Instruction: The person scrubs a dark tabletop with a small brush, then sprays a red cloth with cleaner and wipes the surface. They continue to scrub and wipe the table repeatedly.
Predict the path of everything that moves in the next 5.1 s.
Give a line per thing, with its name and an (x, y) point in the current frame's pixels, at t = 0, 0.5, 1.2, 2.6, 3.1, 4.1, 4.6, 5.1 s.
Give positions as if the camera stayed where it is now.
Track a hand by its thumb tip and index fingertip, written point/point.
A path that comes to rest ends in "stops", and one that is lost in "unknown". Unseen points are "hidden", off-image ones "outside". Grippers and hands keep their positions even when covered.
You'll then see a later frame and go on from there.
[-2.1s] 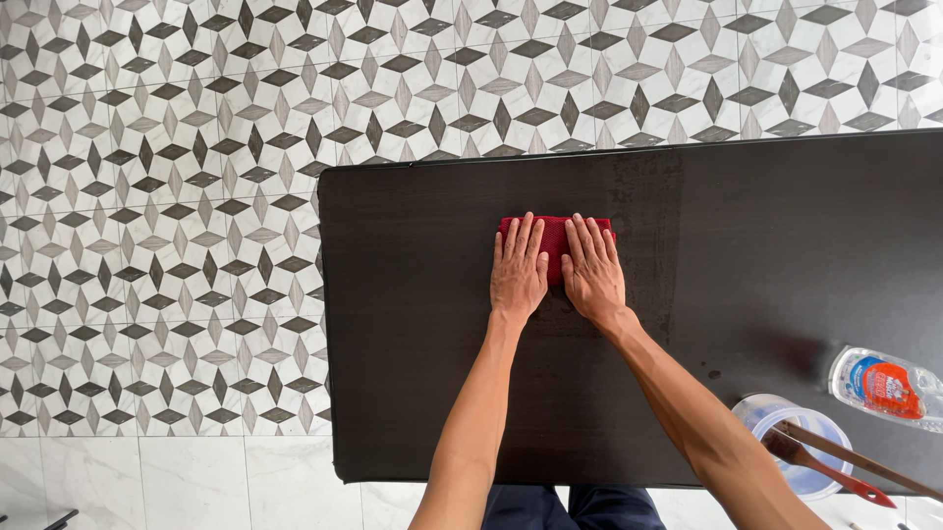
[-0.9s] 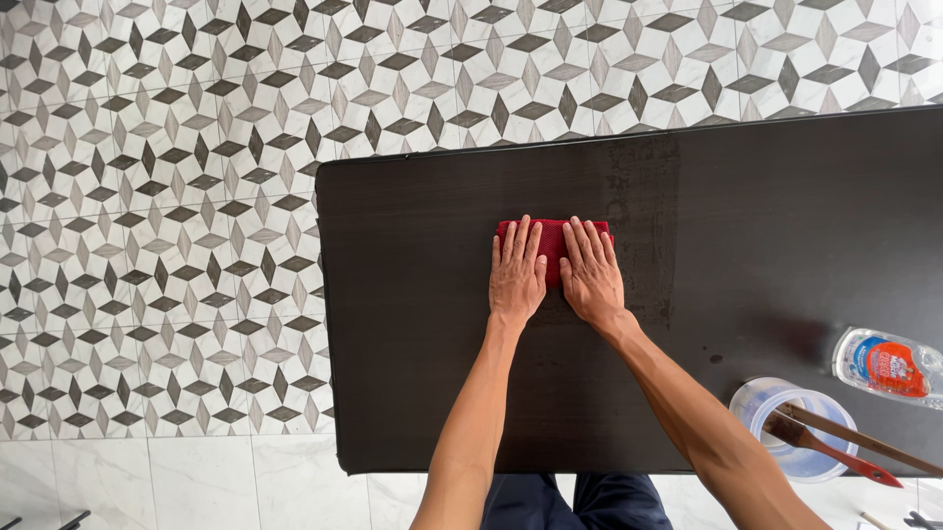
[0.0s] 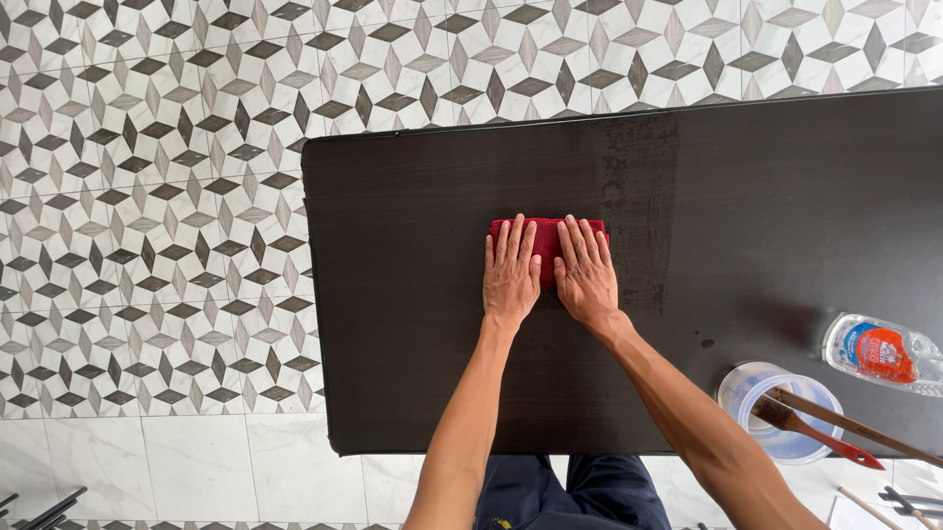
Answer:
red cloth: (547, 253) (553, 264) (554, 275) (556, 271) (594, 151) stops
left hand: (538, 255)/(531, 221) (542, 268)/(536, 234) (543, 277)/(536, 243) (526, 283)/(529, 258) (544, 161)/(550, 142) (558, 179)/(570, 146) (567, 185)/(570, 153) (583, 153)/(575, 113)
right hand: (559, 259)/(564, 223) (563, 270)/(569, 235) (562, 281)/(569, 246) (585, 280)/(584, 258) (642, 156)/(622, 136) (645, 176)/(629, 145) (637, 186)/(627, 145) (605, 155)/(621, 115)

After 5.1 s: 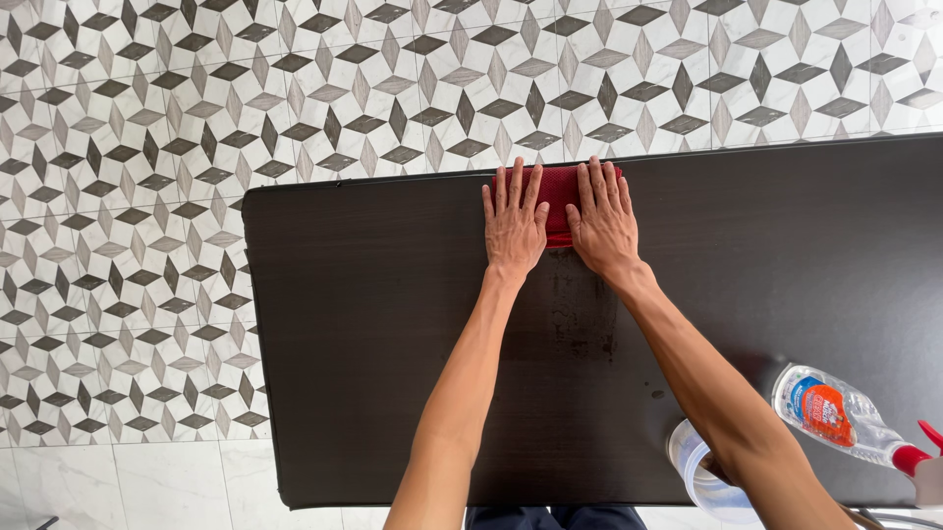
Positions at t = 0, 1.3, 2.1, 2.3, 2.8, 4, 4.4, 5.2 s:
red cloth: (558, 205) (554, 213) (555, 217) (556, 220) (556, 223) (562, 246) (562, 252) (561, 266)
left hand: (547, 202)/(538, 163) (544, 209)/(535, 173) (546, 215)/(536, 179) (546, 216)/(535, 181) (546, 220)/(536, 184) (553, 244)/(543, 209) (554, 248)/(543, 213) (553, 263)/(542, 228)
right hand: (569, 205)/(585, 165) (566, 214)/(581, 174) (567, 219)/(582, 180) (567, 220)/(581, 181) (567, 225)/(583, 186) (574, 249)/(590, 212) (575, 254)/(591, 216) (574, 268)/(590, 231)

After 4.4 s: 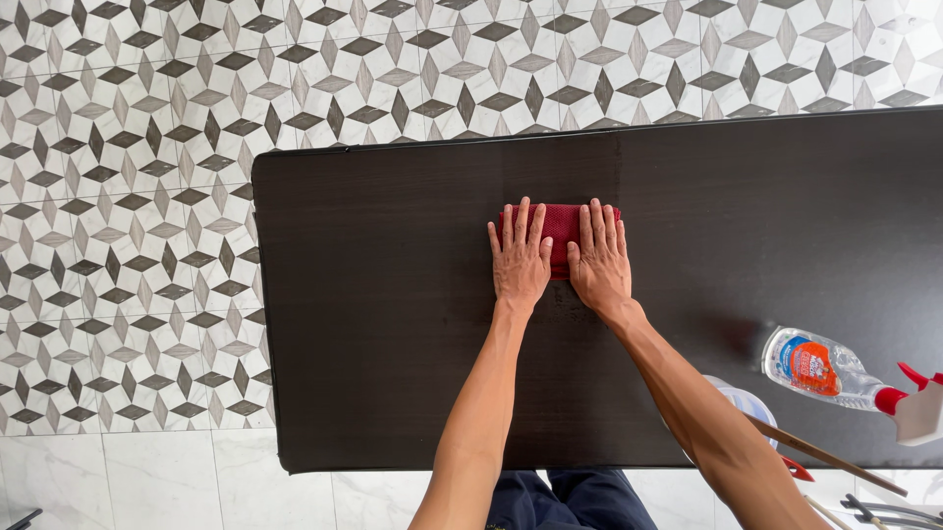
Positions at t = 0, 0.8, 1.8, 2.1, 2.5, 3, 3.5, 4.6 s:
red cloth: (560, 241) (559, 255) (559, 273) (558, 277) (558, 283) (557, 292) (558, 294) (560, 305)
left hand: (552, 238)/(541, 203) (551, 252)/(540, 217) (549, 270)/(539, 236) (550, 274)/(538, 241) (549, 280)/(537, 247) (549, 290)/(537, 256) (550, 293)/(537, 259) (522, 310)/(540, 285)

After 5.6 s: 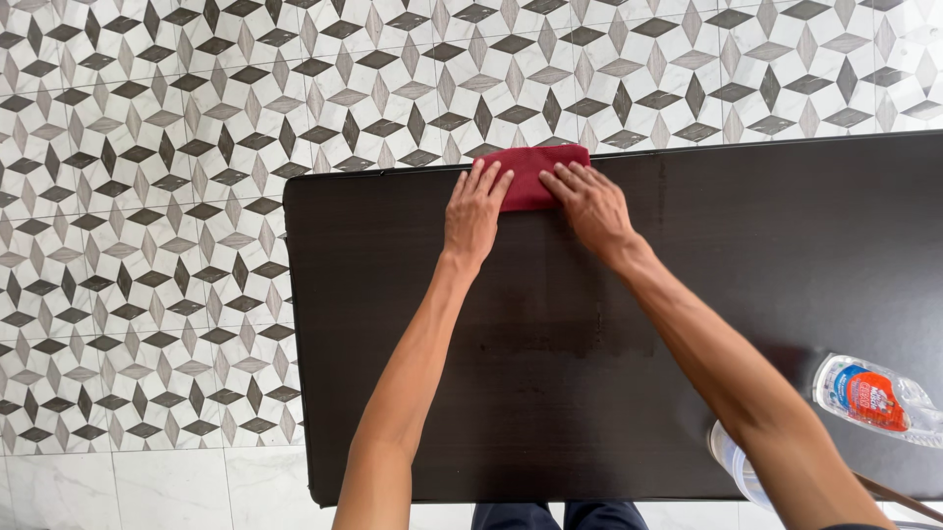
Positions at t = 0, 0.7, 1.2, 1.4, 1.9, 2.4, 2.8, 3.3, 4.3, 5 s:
red cloth: (532, 178) (536, 196) (540, 198) (539, 201) (539, 206) (539, 209) (537, 215) (538, 220) (539, 233) (543, 242)
left hand: (488, 197)/(510, 167) (522, 209)/(516, 171) (528, 207)/(523, 172) (529, 210)/(523, 175) (528, 217)/(523, 182) (528, 219)/(523, 184) (527, 224)/(522, 190) (526, 229)/(521, 195) (528, 241)/(523, 207) (531, 252)/(526, 218)
right hand: (566, 195)/(545, 168) (556, 209)/(558, 170) (556, 209)/(561, 171) (555, 212)/(561, 175) (555, 220)/(561, 183) (554, 222)/(561, 186) (553, 227)/(559, 191) (553, 232)/(559, 196) (555, 245)/(561, 209) (558, 255)/(564, 220)

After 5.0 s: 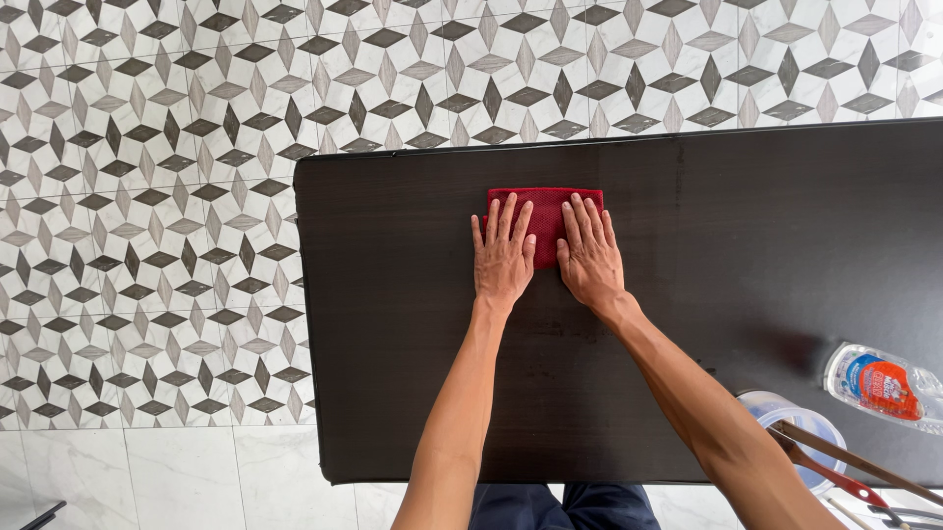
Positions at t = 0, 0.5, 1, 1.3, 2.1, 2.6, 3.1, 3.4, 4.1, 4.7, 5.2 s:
red cloth: (547, 227) (546, 235) (544, 242) (543, 246) (541, 256) (542, 263) (543, 269) (544, 275) (543, 287) (545, 296) (543, 303)
left hand: (534, 236)/(529, 201) (534, 244)/(529, 210) (533, 251)/(528, 216) (532, 254)/(526, 221) (529, 264)/(524, 231) (530, 271)/(525, 237) (532, 277)/(527, 244) (532, 282)/(527, 249) (532, 294)/(527, 262) (532, 303)/(527, 271) (531, 311)/(528, 278)

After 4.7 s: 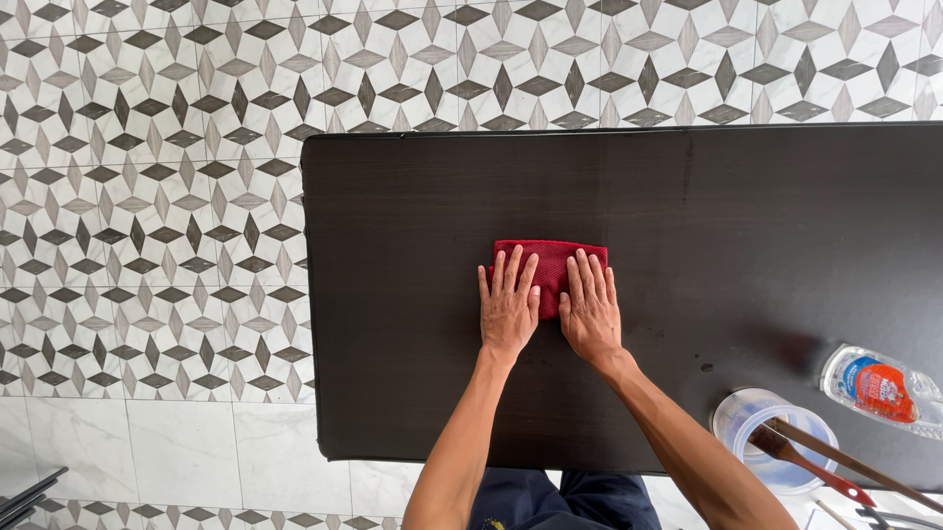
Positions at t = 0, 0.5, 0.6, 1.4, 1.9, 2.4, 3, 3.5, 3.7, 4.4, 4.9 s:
red cloth: (550, 280) (547, 287) (548, 289) (530, 290) (560, 272) (621, 126) (609, 147) (611, 165) (607, 170) (605, 175) (606, 179)
left hand: (537, 287)/(533, 254) (536, 295)/(533, 261) (535, 296)/(532, 263) (512, 304)/(512, 258) (529, 274)/(534, 255) (575, 132)/(591, 116) (567, 175)/(583, 142) (599, 161)/(598, 121) (594, 165)/(591, 125) (592, 173)/(590, 132) (593, 176)/(589, 136)
right hand: (564, 294)/(573, 259) (562, 301)/(572, 266) (562, 303)/(571, 268) (560, 300)/(554, 262) (592, 276)/(587, 260) (673, 135)/(654, 110) (649, 168)/(639, 136) (624, 160)/(637, 117) (623, 168)/(635, 125) (622, 173)/(634, 133) (622, 177)/(635, 137)

